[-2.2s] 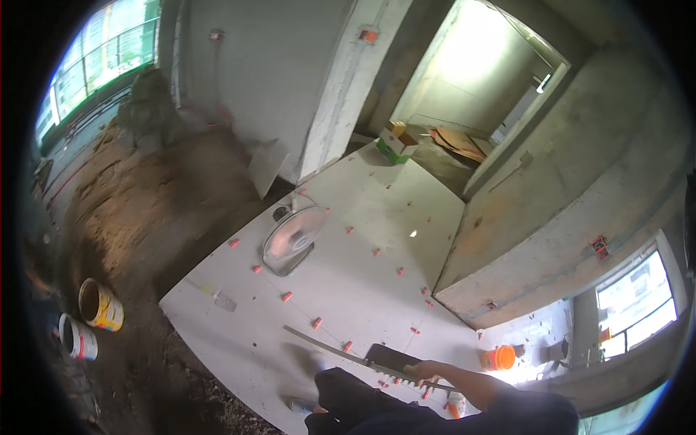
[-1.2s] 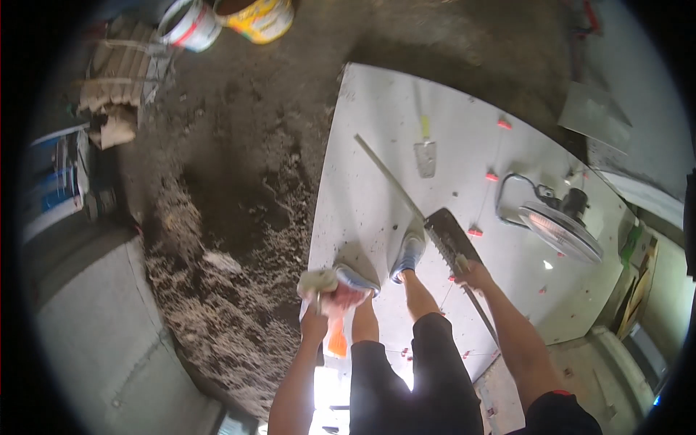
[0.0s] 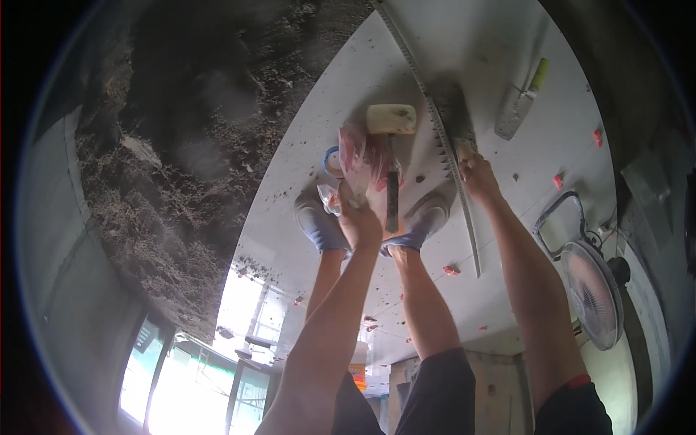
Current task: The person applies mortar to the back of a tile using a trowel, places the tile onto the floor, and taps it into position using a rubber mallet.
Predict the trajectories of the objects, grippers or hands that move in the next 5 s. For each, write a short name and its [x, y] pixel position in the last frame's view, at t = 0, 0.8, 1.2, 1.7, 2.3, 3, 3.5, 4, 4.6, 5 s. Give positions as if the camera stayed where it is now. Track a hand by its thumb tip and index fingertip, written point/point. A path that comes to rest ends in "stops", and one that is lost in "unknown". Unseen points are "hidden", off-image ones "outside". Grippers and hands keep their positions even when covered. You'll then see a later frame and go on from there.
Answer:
plastic bag of red clips and rubber mallet: [368, 163] [345, 193] [345, 209] [345, 209] hidden hidden hidden hidden hidden hidden
left hand: [363, 197]/[347, 180] [317, 275]/[306, 259] [322, 385]/[323, 379] [401, 422]/[406, 409] [367, 423]/[366, 417] [322, 431]/[320, 430] [302, 427]/[301, 423] [307, 419]/[305, 417] [308, 422]/[309, 422] [319, 410]/[319, 409]
right hand: [459, 167]/[466, 158] [397, 230]/[405, 224] [500, 343]/[500, 337] [404, 365]/[415, 351] [240, 394]/[241, 392] [189, 375]/[186, 379] [253, 427]/[253, 422] [190, 379]/[190, 381] [242, 400]/[241, 398] [279, 422]/[280, 418]

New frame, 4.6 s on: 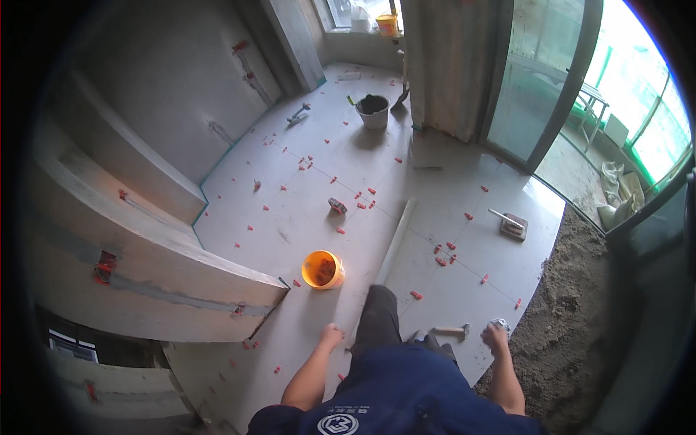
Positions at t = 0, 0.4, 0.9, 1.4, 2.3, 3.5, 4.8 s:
long wooden-handled shovel: [405, 72] [405, 72] [405, 72] [405, 72] [405, 72] [395, 93] [256, 137]
left hand: [342, 334]/[341, 335] [338, 320]/[337, 322] [300, 210]/[300, 210] [319, 187]/[320, 188] [336, 133]/[337, 137] [342, 89]/[341, 91] [369, 89]/[370, 89]
right hand: [485, 329]/[486, 328] [433, 242]/[432, 246] [425, 228]/[425, 235] [422, 211]/[423, 212] [397, 47]/[409, 52] [377, 30]/[379, 32] [264, 86]/[261, 86]

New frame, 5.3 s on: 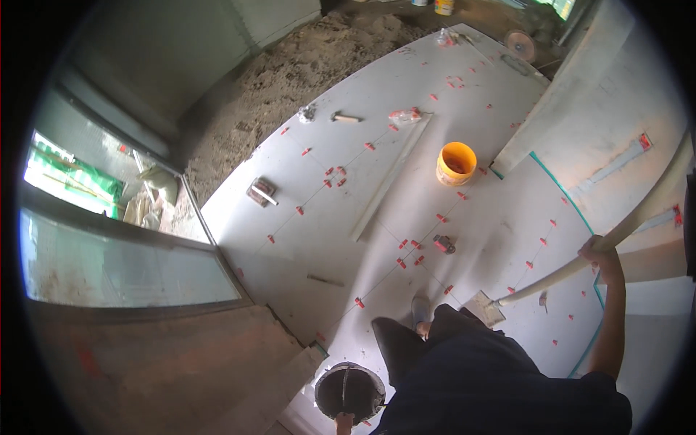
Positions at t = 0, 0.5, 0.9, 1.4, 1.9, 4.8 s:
long wooden-handled shovel: [560, 274] [537, 160] [520, 91] [513, 24] [499, 1] hidden
gray mortar bucket with green-handled tool: [349, 394] [321, 325] [285, 256] [297, 170] [340, 123] [443, 7]
left hand: [354, 412]/[349, 413] [320, 334]/[316, 338] [291, 265]/[287, 270] [289, 173]/[282, 181] [330, 117]/[323, 123] outside
right hand: [585, 254]/[590, 256] [600, 137]/[605, 138] [587, 47]/[594, 50] [553, 3]/[558, 2] outside unknown

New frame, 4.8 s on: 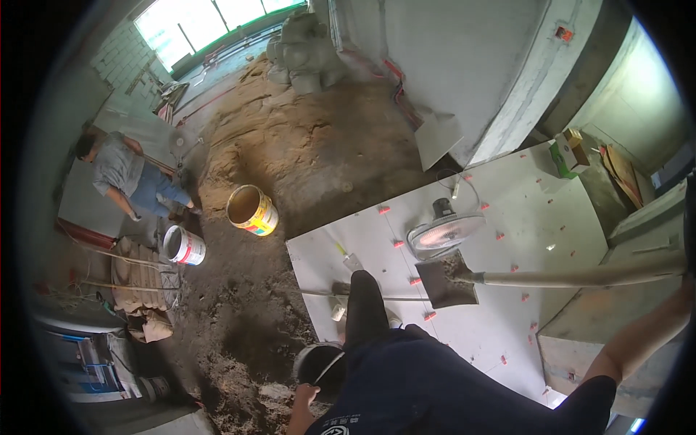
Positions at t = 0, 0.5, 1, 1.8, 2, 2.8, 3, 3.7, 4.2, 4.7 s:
long wooden-handled shovel: hidden [476, 114] [430, 83] [458, 108] [457, 113] [411, 100] hidden hidden hidden [449, 56]
gray mortar bucket with green-handled tool: [321, 370] [317, 320] [281, 245] [294, 187] [294, 166] [307, 149] [307, 149] [307, 149] [307, 149] hidden
left hand: [318, 388]/[313, 392] [320, 335]/[313, 340] [278, 257]/[274, 264] [276, 185]/[278, 190] [289, 161]/[288, 164] [310, 155]/[309, 164] [333, 168]/[331, 174] [379, 141]/[381, 142] [377, 163]/[376, 165] [366, 171]/[366, 166]

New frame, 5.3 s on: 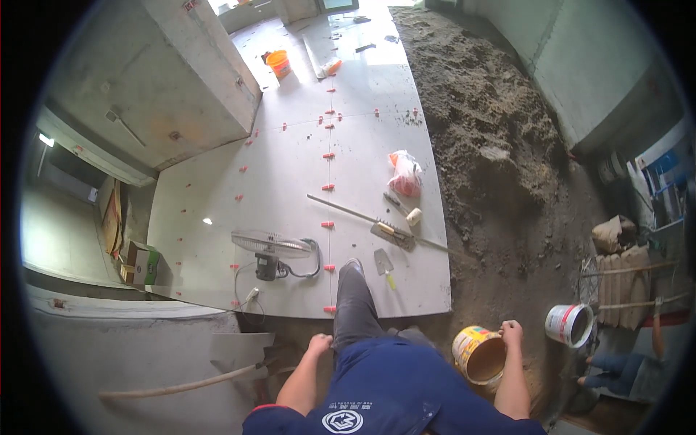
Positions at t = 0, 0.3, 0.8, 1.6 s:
left hand: [332, 339]/[331, 341] [329, 313]/[330, 318] [288, 188]/[290, 193] [309, 116]/[310, 119]
right hand: [504, 322]/[502, 324] [441, 268]/[441, 271] [454, 218]/[454, 220] [381, 25]/[382, 30]

